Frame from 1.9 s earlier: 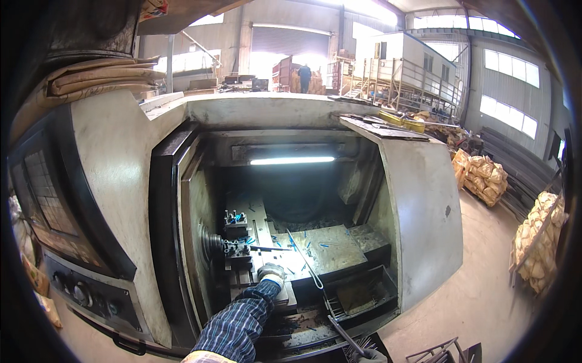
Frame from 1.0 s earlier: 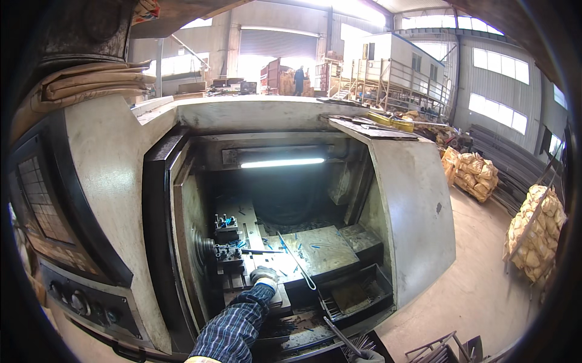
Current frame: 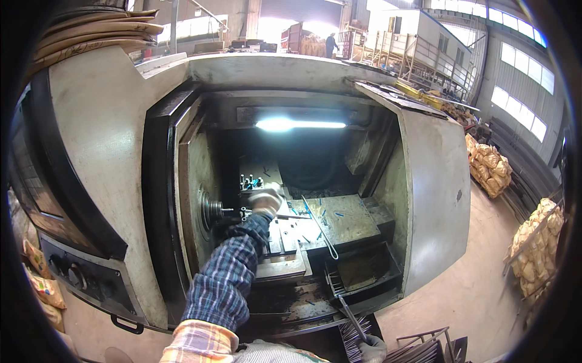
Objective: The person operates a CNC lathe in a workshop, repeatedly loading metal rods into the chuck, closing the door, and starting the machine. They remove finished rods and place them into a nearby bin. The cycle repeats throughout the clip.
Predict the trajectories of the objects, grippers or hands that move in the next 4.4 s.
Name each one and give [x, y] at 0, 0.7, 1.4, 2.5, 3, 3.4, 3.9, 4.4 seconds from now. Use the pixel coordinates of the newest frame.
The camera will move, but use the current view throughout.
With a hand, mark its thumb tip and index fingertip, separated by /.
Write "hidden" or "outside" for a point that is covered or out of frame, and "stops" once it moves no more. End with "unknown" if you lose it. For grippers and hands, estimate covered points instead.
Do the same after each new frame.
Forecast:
steel rod: [354, 319] [350, 314] [310, 232] [252, 210] hidden hidden hidden hidden
left hand: [278, 194]/[275, 193] [272, 209]/[270, 208] [296, 240]/[282, 214] [104, 299]/[95, 285] [112, 295]/[97, 282] [131, 296]/[115, 285] [130, 300]/[110, 284] [118, 297]/[102, 283]
right hand: [365, 339]/[361, 341] [359, 336]/[360, 331] [324, 245]/[327, 247] [269, 212]/[275, 209] [226, 220]/[235, 212] [244, 213]/[245, 206] [266, 210]/[273, 203] [289, 240]/[295, 234]

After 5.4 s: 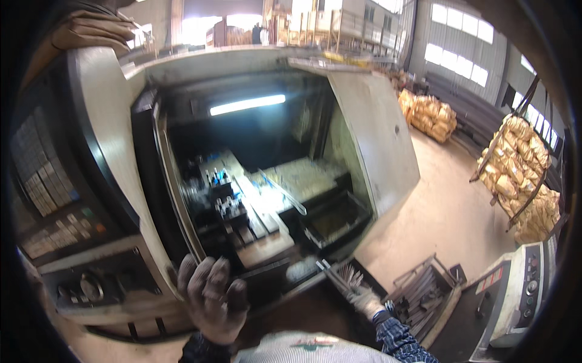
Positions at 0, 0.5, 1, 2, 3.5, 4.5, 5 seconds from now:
steel rod: [338, 277] [392, 334] [399, 336] hidden hidden hidden hidden
steel rod: [334, 280] [388, 337] [398, 337] hidden hidden hidden hidden
left hand: [233, 281]/[221, 267] [372, 325]/[393, 309] [383, 328]/[383, 324] [403, 338]/[405, 330] unknown
right hand: [344, 293]/[348, 288] [392, 348]/[396, 334] [412, 361]/[424, 352] unknown

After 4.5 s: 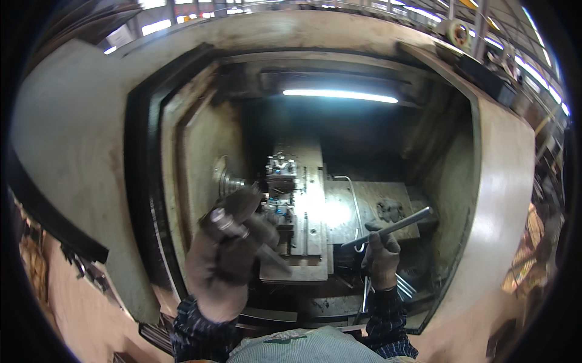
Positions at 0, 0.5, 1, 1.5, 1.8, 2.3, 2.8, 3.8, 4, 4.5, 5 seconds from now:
steel rod: [389, 228] [306, 154] [272, 190] [262, 191] [269, 190] [254, 190] [249, 191] [249, 191] [249, 191] hidden hidden
steel rod: [250, 241] [117, 316] hidden hidden hidden hidden hidden outside outside outside outside
left hand: [240, 237]/[242, 195] [99, 294]/[99, 279] [92, 289]/[84, 273] [94, 297]/[84, 285] [96, 295]/[86, 283] [94, 292]/[88, 278] [106, 299]/[98, 286] outside outside outside unknown
right hand: [372, 234]/[367, 227] [307, 183]/[300, 182] [298, 195]/[290, 197] [282, 193]/[278, 186] [288, 193]/[289, 190] [245, 176]/[258, 187] [252, 195]/[261, 195] [257, 217]/[267, 212] [254, 217]/[264, 211] [257, 270]/[251, 247] outside

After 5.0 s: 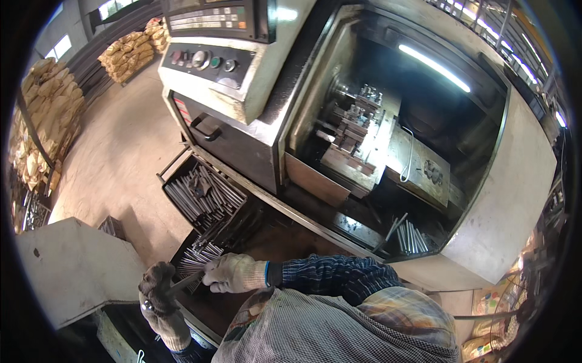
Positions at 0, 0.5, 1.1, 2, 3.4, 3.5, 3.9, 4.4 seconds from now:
steel rod: [177, 288] [189, 324] [187, 303] [169, 253] outside outside outside [135, 340]
left hand: [149, 293]/[156, 270] [161, 344]/[164, 328] [175, 337]/[165, 311] [118, 351]/[107, 305] unknown
right hand: [215, 292]/[207, 277] [213, 302]/[205, 306] [204, 271]/[195, 273] [183, 245]/[177, 254] outside outside outside [149, 344]/[151, 343]

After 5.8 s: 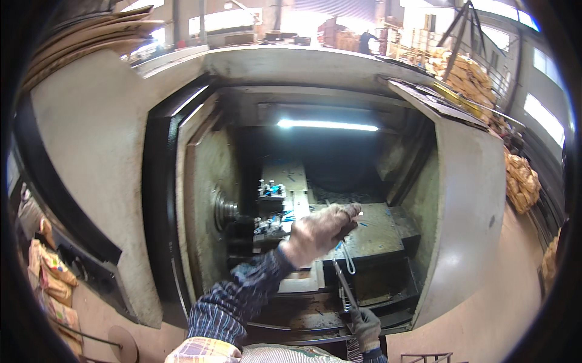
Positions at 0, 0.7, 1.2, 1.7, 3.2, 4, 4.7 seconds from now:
steel rod: [350, 218] [124, 338] hidden hidden outside outside hidden
steel rod: [346, 289] [264, 212] [266, 214] [246, 212] hidden hidden hidden
left hand: [348, 227]/[357, 208] [98, 314]/[94, 298] [93, 292]/[82, 277] [96, 301]/[85, 285] outside outside [294, 325]/[297, 314]
right hand: [352, 310]/[351, 315] [281, 216]/[291, 214] [286, 217]/[290, 213] [239, 217]/[249, 212] outside outside unknown

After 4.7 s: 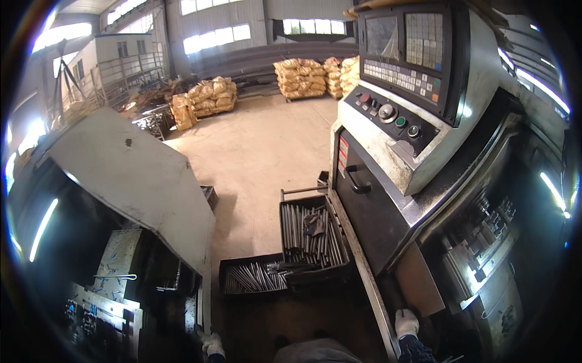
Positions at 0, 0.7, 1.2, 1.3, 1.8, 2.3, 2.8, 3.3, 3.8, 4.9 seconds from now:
left hand: [219, 340]/[209, 337] [219, 339]/[209, 336] [221, 336]/[208, 334] [220, 337]/[199, 327] [219, 338]/[196, 327] [217, 339]/[196, 330] [217, 339]/[193, 328] [225, 315]/[207, 303] [421, 279]/[433, 253] [467, 240]/[468, 234]
right hand: [399, 310]/[401, 315] [402, 311]/[404, 312] [406, 317]/[409, 319] [403, 324]/[405, 320] [402, 321]/[406, 315] [402, 325]/[403, 317] [403, 322]/[404, 324] [392, 329]/[393, 331] [392, 331]/[390, 337] outside

